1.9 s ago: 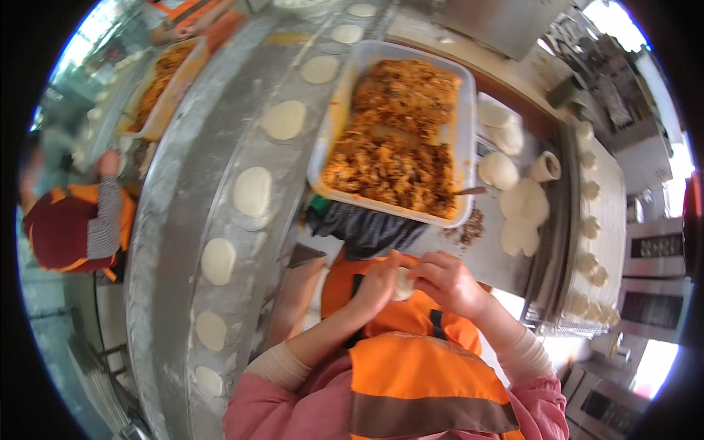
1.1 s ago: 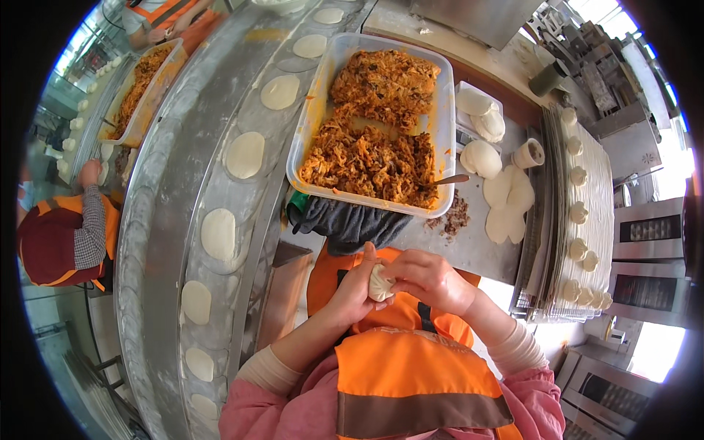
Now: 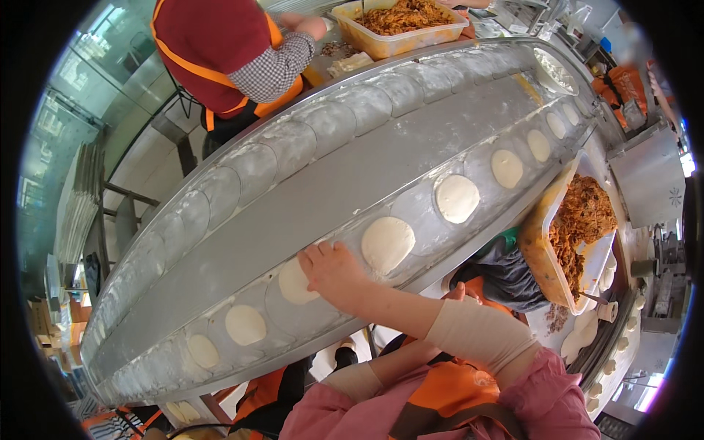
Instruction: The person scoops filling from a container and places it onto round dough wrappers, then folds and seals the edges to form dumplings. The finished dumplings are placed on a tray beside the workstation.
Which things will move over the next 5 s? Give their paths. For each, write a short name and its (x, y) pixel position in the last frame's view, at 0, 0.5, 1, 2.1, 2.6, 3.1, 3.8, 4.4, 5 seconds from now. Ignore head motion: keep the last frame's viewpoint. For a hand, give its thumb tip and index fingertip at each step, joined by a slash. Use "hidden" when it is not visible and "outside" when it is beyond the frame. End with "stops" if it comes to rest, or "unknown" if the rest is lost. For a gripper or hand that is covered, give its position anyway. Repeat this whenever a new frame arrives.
pleated white dumpling: hidden hidden (469, 313) (522, 339) (541, 359) (527, 346) (535, 341) (549, 341) (557, 349)
small stack of round dough wrappers: (298, 280) (350, 265) (406, 230) (554, 366) (564, 367) stops
left hand: (459, 283)/(475, 299) (462, 288)/(474, 299) (465, 289)/(475, 296) (535, 313)/(531, 333) (551, 334)/(545, 354) (539, 323)/(534, 341) (546, 318)/(540, 335) (557, 317)/(553, 334) (564, 323)/(560, 344)
right hand: (313, 285)/(311, 258) (352, 268)/(359, 249) (406, 234)/(417, 212) (557, 369)/(565, 363) (547, 363)/(554, 357) (559, 319)/(561, 318) (555, 314)/(557, 313) (557, 341)/(558, 339) (554, 361)/(567, 351)

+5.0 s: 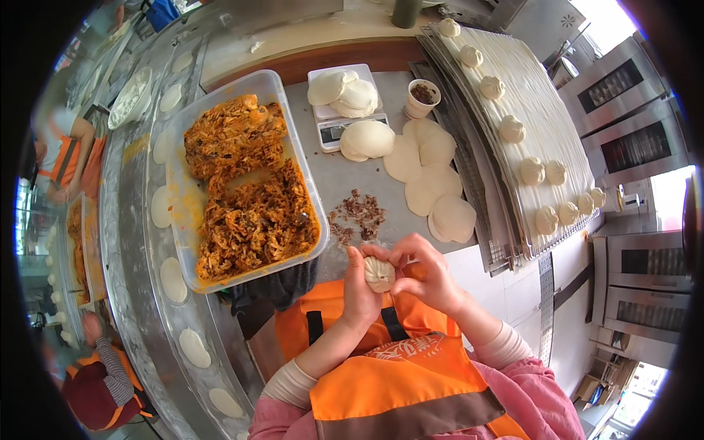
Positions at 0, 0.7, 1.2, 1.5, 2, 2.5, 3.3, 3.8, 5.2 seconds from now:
pleated white dumpling: (378, 274) (580, 170) (568, 162) stops
round dough wrapper for a dumpling: (403, 159) (403, 159) (403, 159) (403, 159) (403, 159) (403, 159) (400, 165) (384, 265) (321, 291)
metal fork: (305, 217) (305, 217) (305, 217) (305, 217) (305, 217) (305, 217) (305, 217) (305, 217) (336, 216)
left hand: (346, 249)/(382, 254) (377, 238)/(408, 244) (370, 249)/(398, 256) (376, 258)/(400, 265) (369, 255)/(392, 259) (367, 251)/(386, 254) (372, 253)/(380, 251) (381, 258)/(381, 250) (306, 291)/(315, 276)
right hand: (389, 291)/(394, 258) (566, 175)/(577, 157) (540, 161)/(547, 139) (428, 189)/(434, 171) (428, 184)/(433, 179) (428, 188)/(429, 184) (406, 168)/(408, 158) (383, 240)/(381, 225) (368, 179)/(355, 202)

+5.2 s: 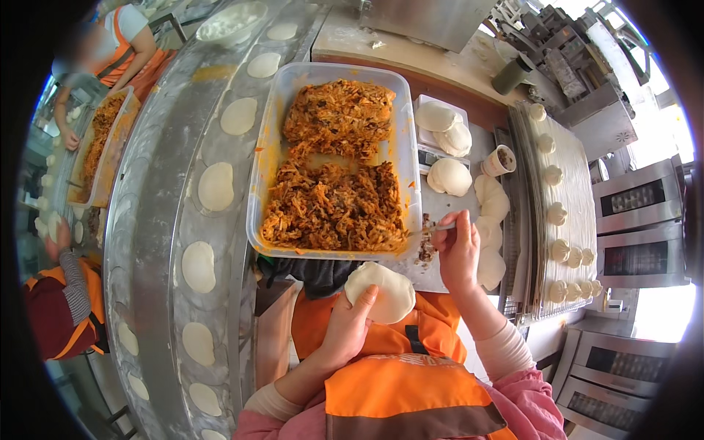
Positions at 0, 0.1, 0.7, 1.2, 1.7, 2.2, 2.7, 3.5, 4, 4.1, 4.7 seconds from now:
round dough wrapper for a dumpling: (381, 293) (380, 290) (379, 286) (392, 290) (381, 293) (392, 303) (391, 315) (386, 314) (387, 304) (387, 305) (387, 300)
metal fork: (429, 230) (428, 237) (416, 281) (427, 265) (418, 230) stops
left hand: (371, 287)/(377, 277) (364, 283)/(372, 270) (384, 289)/(377, 272) (371, 281)/(395, 271) (375, 292)/(379, 278) (396, 300)/(392, 288) (396, 306)/(397, 298) (388, 302)/(396, 292) (388, 298)/(397, 281) stops
right hand: (466, 211)/(447, 225) (466, 201)/(447, 219) (451, 283)/(455, 286) (464, 226)/(450, 246) (429, 233)/(431, 233) (414, 296)/(418, 287) (412, 306)/(413, 301) (408, 304)/(405, 294) stops

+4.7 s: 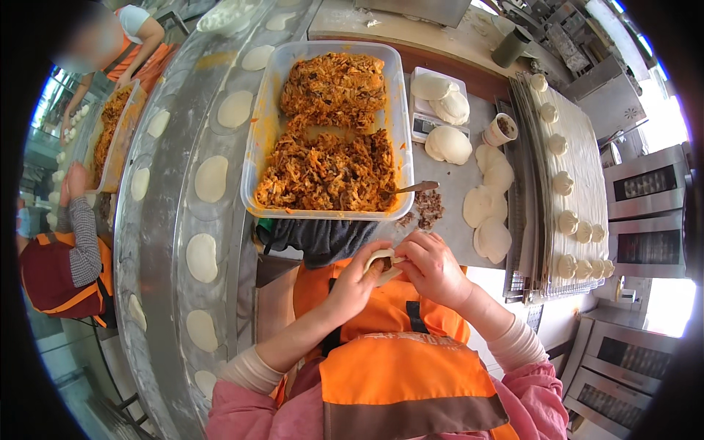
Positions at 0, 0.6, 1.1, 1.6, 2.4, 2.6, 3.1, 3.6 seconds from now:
round dough wrapper for a dumpling: (383, 266) (385, 275) (389, 275) (387, 273) (380, 273) (378, 276) (388, 275) (383, 287)
left hand: (381, 264)/(390, 247) (379, 254)/(396, 255) (376, 244)/(395, 259) (365, 246)/(393, 256) (379, 261)/(393, 256) (376, 259)/(390, 257) (373, 253)/(398, 265) (378, 246)/(400, 279)
right hand: (403, 266)/(402, 256) (400, 271)/(397, 264) (402, 276)/(397, 264) (402, 269)/(403, 260) (401, 272)/(401, 265) (398, 274)/(397, 267) (405, 278)/(407, 268) (396, 294)/(392, 286)

